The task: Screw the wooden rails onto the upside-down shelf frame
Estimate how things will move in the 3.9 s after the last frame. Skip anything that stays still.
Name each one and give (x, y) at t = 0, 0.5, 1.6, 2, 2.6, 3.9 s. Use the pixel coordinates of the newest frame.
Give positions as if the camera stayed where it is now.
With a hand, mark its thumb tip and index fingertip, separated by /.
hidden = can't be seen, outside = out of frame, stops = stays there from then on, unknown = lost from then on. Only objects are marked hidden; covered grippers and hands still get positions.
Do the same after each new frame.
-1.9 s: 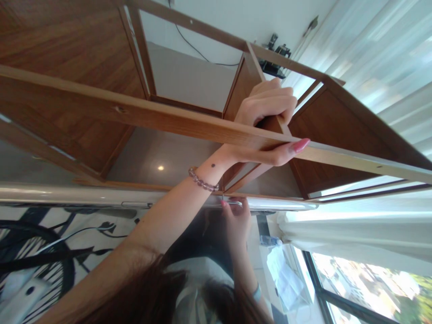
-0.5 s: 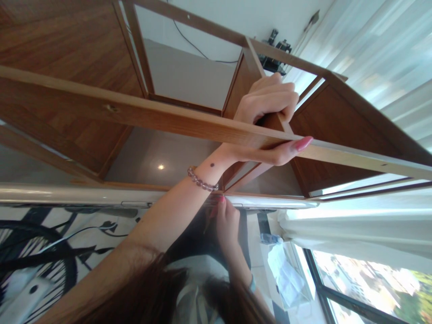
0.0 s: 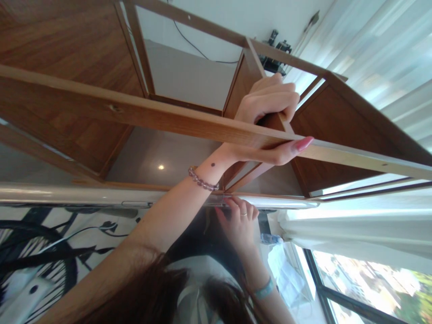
wooden shelf frame: (226, 124) (226, 124) (227, 124) (227, 125) (259, 135) (251, 132)
small metal hex key: (225, 204) hidden (231, 199) (247, 206) hidden hidden
left hand: (307, 140)/(276, 131) (305, 143)/(281, 134) (303, 144)/(282, 130) (309, 142)/(274, 131) (313, 152)/(301, 128) (112, 159)/(24, 140)
right hand: (221, 207)/(226, 199) (222, 204)/(215, 204) (227, 199)/(225, 206) (240, 207)/(238, 206) (263, 196)/(256, 191) (350, 138)/(337, 142)

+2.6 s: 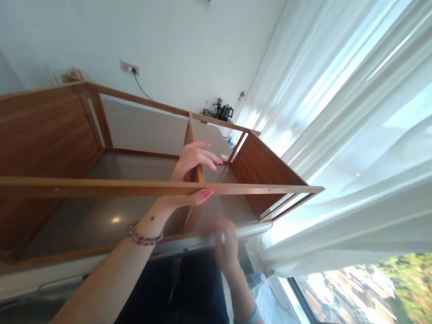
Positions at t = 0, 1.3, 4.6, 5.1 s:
wooden shelf frame: (186, 184) (188, 179) hidden (185, 157)
left hand: (215, 192)/(216, 174) (42, 225)/outside unknown
right hand: (219, 228)/(211, 225) (244, 177)/(240, 180) unknown

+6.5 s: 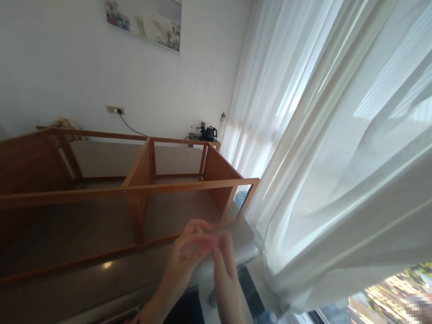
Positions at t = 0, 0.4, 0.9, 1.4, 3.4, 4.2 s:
small metal screw: (215, 241) (189, 229) (199, 278) (265, 227) hidden hidden
left hand: (211, 241)/(214, 243) (189, 228)/(190, 232) (196, 282)/(199, 281) (229, 264)/(235, 254) (241, 188)/(236, 171) (238, 186)/(238, 175)
right hand: (216, 242)/(211, 238) (193, 231)/(178, 235) (199, 280)/(187, 290) (272, 228)/(261, 231) unknown

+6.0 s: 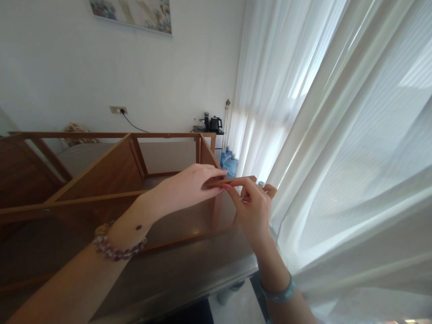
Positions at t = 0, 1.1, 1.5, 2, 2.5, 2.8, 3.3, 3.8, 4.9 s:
wooden shelf frame: (108, 191) (105, 192) (105, 192) (106, 193) (104, 193) (104, 193) (106, 192) (106, 192) (95, 195)
left hand: (226, 189)/(230, 174) (232, 188)/(228, 180) (232, 188)/(228, 178) (231, 188)/(229, 178) (231, 187)/(230, 175) (229, 188)/(229, 174) (228, 189)/(229, 174) (227, 190)/(229, 174) (231, 190)/(220, 186)
right hand: (228, 185)/(231, 189) (232, 185)/(229, 189) (229, 183)/(235, 192) (230, 183)/(232, 190) (232, 184)/(232, 190) (232, 186)/(231, 191) (248, 191)/(242, 187) (240, 191)/(239, 191) unknown

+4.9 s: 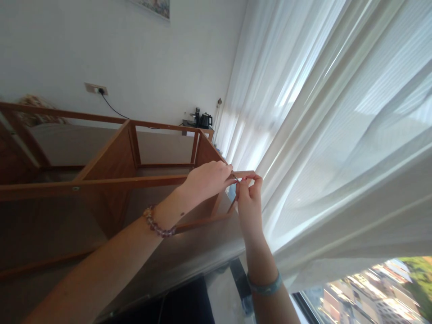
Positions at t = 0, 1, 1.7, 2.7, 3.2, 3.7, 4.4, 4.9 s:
left hand: (238, 181)/(225, 177) (235, 177)/(226, 177) (237, 177)/(226, 178) (235, 179)/(226, 175) (234, 178)/(226, 176) (229, 177)/(225, 177) (233, 177)/(226, 176) (233, 177)/(226, 176)

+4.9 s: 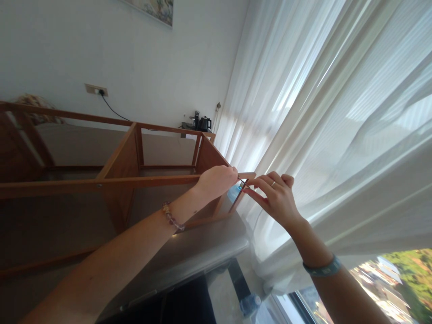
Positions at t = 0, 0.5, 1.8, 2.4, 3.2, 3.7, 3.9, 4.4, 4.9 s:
right hand: (246, 189)/(245, 184) (247, 183)/(245, 196) (250, 194)/(250, 187) (249, 181)/(248, 191) (245, 184)/(245, 200) (245, 193)/(248, 186) (247, 186)/(249, 194) (250, 185)/(241, 191) (248, 182)/(236, 193)

